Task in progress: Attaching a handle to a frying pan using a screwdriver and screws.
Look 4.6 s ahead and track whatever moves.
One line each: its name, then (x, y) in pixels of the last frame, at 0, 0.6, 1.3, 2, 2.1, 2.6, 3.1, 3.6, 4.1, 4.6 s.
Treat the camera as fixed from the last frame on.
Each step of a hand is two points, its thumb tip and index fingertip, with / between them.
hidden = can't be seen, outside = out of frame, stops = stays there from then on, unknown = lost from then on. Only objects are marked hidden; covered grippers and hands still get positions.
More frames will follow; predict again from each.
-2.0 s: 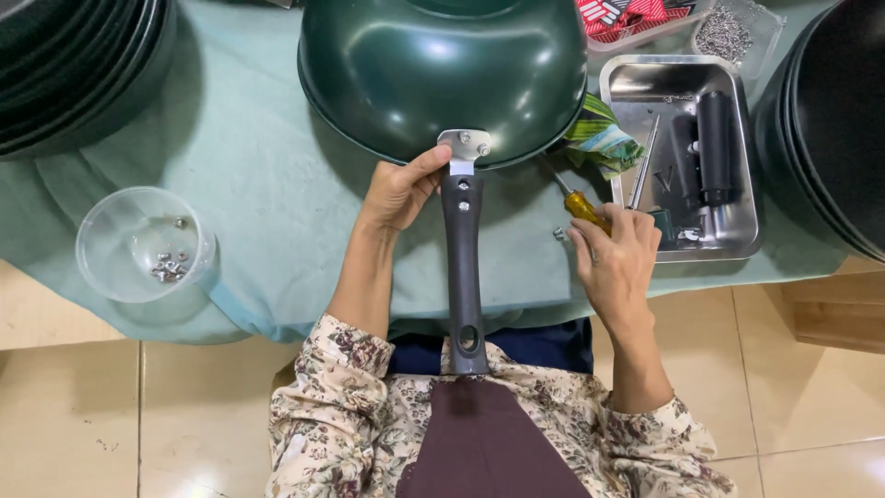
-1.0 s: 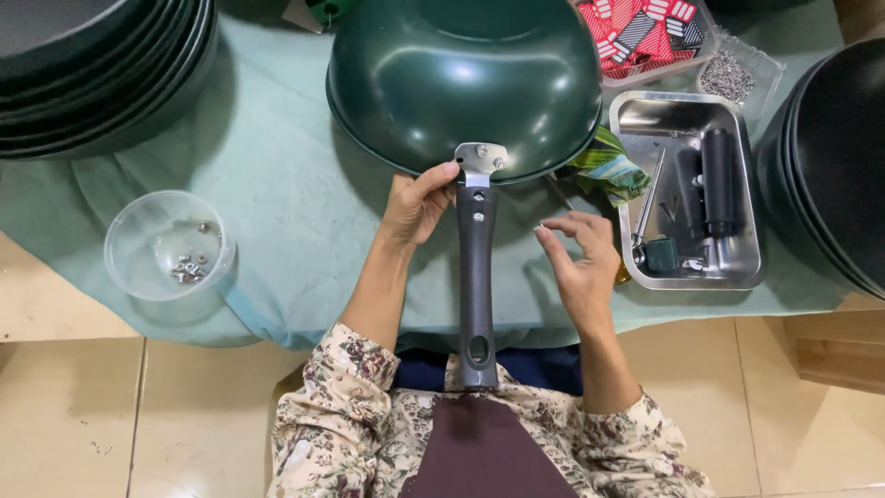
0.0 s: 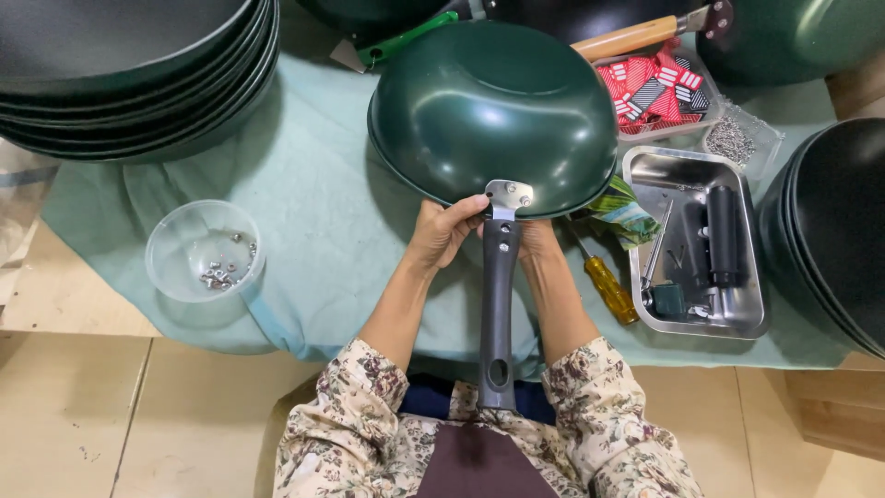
small metal nut: hidden hidden hidden hidden hidden (575, 294) (574, 300) (582, 248) hidden hidden
left hand: (485, 203)/(483, 181) (487, 204)/(487, 182) (484, 205)/(483, 192) (490, 205)/(488, 198) stops
right hand: (499, 204)/(509, 193) (577, 290)/(584, 282) (497, 209)/(498, 195) (569, 263)/(559, 247) (572, 281)/(563, 265) (576, 304)/(579, 286) (574, 303)/(578, 295) (582, 248)/(586, 237) (512, 200)/(513, 191) (506, 203)/(507, 194)

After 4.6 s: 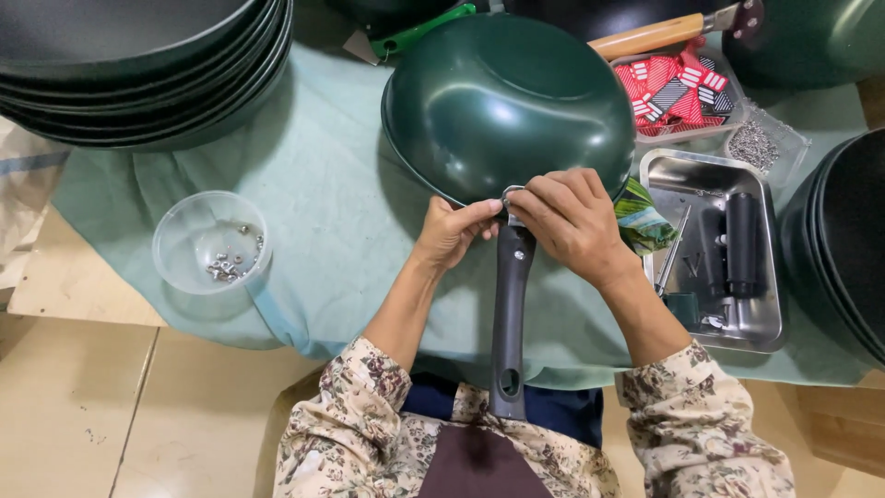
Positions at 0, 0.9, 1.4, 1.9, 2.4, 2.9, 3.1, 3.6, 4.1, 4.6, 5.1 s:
right hand: (511, 202)/(512, 193) (499, 198)/(509, 198) (498, 204)/(505, 199) (506, 202)/(511, 198) (499, 206)/(513, 198) (553, 194)/(509, 198) (545, 198)/(524, 213) (540, 208)/(522, 216) (510, 195)/(509, 201) (549, 195)/(520, 203) (550, 196)/(525, 218)

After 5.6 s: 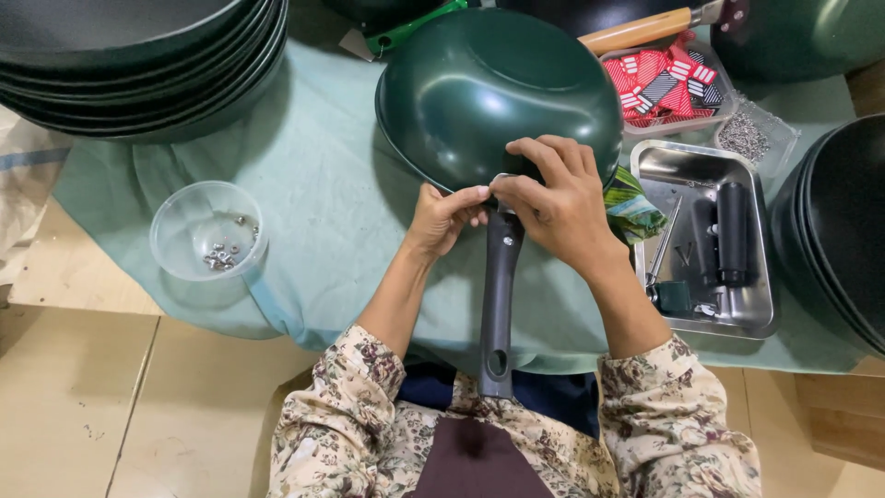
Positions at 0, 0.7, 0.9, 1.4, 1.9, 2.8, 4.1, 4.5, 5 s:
green frying pan with handle: (498, 109) (499, 109) (499, 108) (497, 109) (496, 111) (499, 112) (496, 116) (498, 77) (509, 70)
small metal nut: hidden hidden hidden (495, 186) (491, 186) (472, 190) (425, 182) (382, 129) (344, 37)
left hand: (484, 194)/(482, 188) (483, 195)/(481, 188) (484, 195)/(482, 189) (487, 193)/(485, 185) (480, 190)/(477, 179) (459, 199)/(461, 192) (383, 149)/(379, 108) (389, 120)/(347, 66) (337, 116)/(348, 88)
right hand: (499, 180)/(497, 185) (492, 181)/(498, 185) (491, 183)/(500, 186) (505, 183)/(503, 180) (576, 230)/(571, 226) (570, 195)/(557, 189) (530, 225)/(542, 192) (538, 203)/(546, 170) (542, 193)/(558, 167)

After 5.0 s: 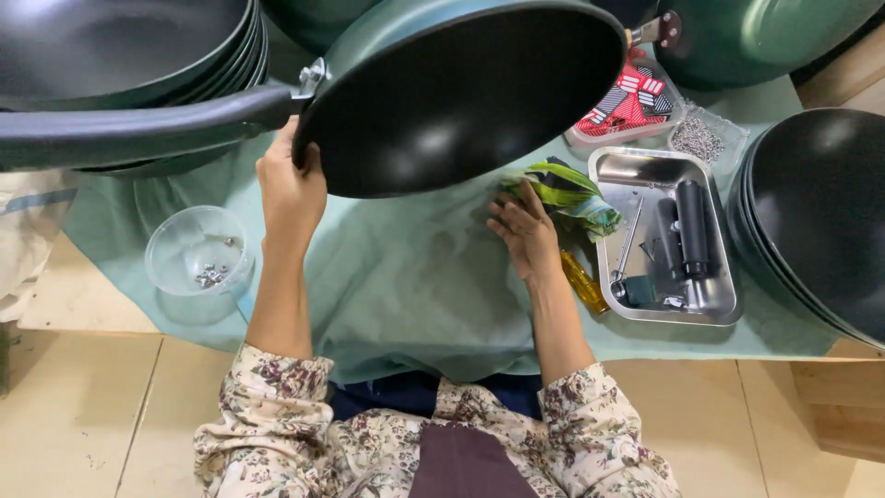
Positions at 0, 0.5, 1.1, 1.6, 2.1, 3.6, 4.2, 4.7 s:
green frying pan with handle: (459, 94) (460, 116) (444, 149) (442, 160) (438, 164) stops
yellow-handled screwdriver: (571, 268) (571, 268) (571, 268) (571, 268) (571, 268) (571, 268) (571, 268) (551, 246)
small metal screw: hidden (320, 130) (322, 168) (323, 177) (323, 186) stops
left hand: (304, 145)/(313, 119) (354, 198)/(350, 174) (361, 228)/(353, 209) (362, 228)/(358, 229) (355, 229)/(356, 231) (377, 220)/(373, 233) (393, 248)/(400, 260) (499, 270)/(510, 266)
right hand: (507, 206)/(523, 182) (540, 213)/(557, 195) (563, 215)/(577, 194) (566, 209)/(576, 191) (565, 205)/(571, 187) (572, 197)/(573, 177) (567, 205)/(574, 183) (569, 245)/(564, 219)

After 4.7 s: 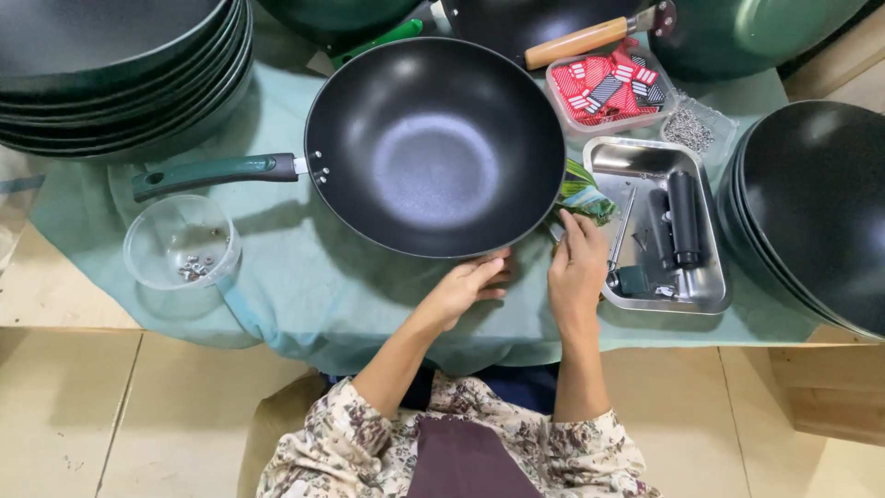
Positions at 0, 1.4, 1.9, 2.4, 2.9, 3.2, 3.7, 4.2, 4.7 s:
yellow-handled screwdriver: (557, 232) (550, 240) (435, 153) (441, 136) (433, 133) (425, 118) (434, 134) (432, 144) (411, 130)
left hand: (500, 258)/(509, 254) (551, 224)/(553, 200) (401, 126)/(410, 118) (335, 141)/(325, 113) (309, 179)/(306, 166) (317, 165)/(318, 167) (325, 163)/(325, 165) (326, 157)/(331, 159) (328, 155)/(326, 158)
right hand: (569, 232)/(564, 206) (546, 261)/(551, 220) (480, 186)/(477, 155) (497, 139)/(489, 128) (483, 123)/(477, 113) (473, 107)/(467, 96) (481, 128)/(476, 119) (479, 137)/(475, 128) (457, 115)/(451, 108)

